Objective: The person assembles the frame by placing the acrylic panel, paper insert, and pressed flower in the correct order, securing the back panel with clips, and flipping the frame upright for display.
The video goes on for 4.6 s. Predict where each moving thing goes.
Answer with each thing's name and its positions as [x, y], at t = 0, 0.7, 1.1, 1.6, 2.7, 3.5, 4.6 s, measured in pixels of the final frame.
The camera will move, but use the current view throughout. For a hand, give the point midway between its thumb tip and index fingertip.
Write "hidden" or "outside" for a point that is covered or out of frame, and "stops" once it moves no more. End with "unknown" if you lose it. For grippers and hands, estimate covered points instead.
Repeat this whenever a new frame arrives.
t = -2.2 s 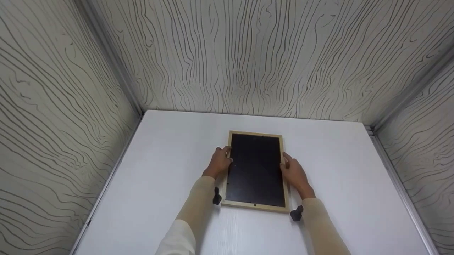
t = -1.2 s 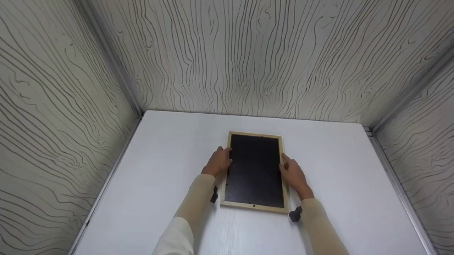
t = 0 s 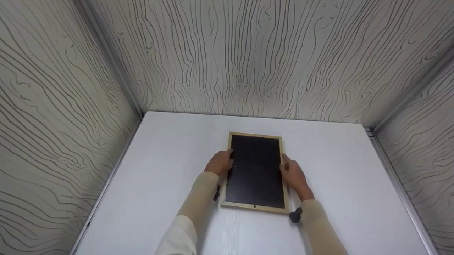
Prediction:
left hand: [237, 160] [237, 161] [236, 159] [234, 161] [234, 179] stops
right hand: [288, 165] [288, 165] [288, 165] [288, 165] [271, 146] stops

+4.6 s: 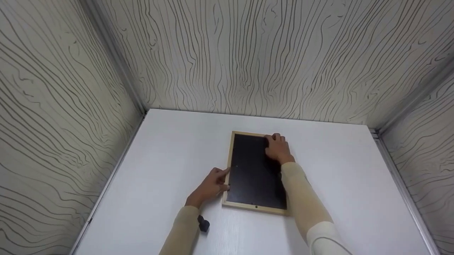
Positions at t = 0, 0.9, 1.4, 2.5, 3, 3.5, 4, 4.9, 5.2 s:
right hand: [272, 147] [272, 147] [271, 148] [268, 147] [268, 149] [263, 157] [261, 171] [263, 169] [264, 168]

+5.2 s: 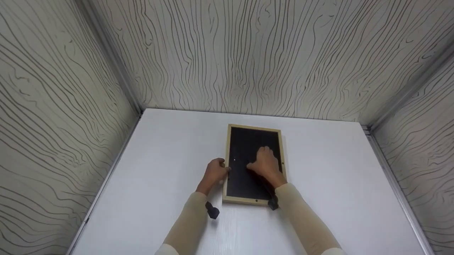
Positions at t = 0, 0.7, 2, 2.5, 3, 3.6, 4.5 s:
wooden picture frame with black backing: [255, 164] [255, 148] [256, 131] [262, 133] [260, 134] [260, 134] [256, 131]
left hand: [232, 170] [233, 159] [232, 147] [234, 147] [233, 146] [232, 146] [233, 156]
right hand: [260, 164] [260, 151] [261, 148] [264, 154] [262, 156] [262, 154] [268, 151]

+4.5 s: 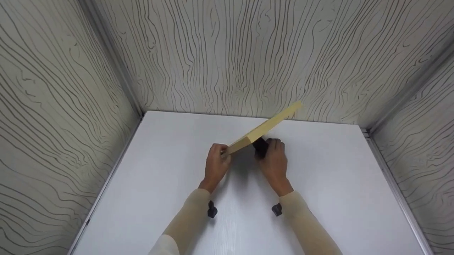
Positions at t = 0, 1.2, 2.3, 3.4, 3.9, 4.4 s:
left hand: [234, 158] [264, 172] [238, 137] [232, 139] [231, 146] [234, 150]

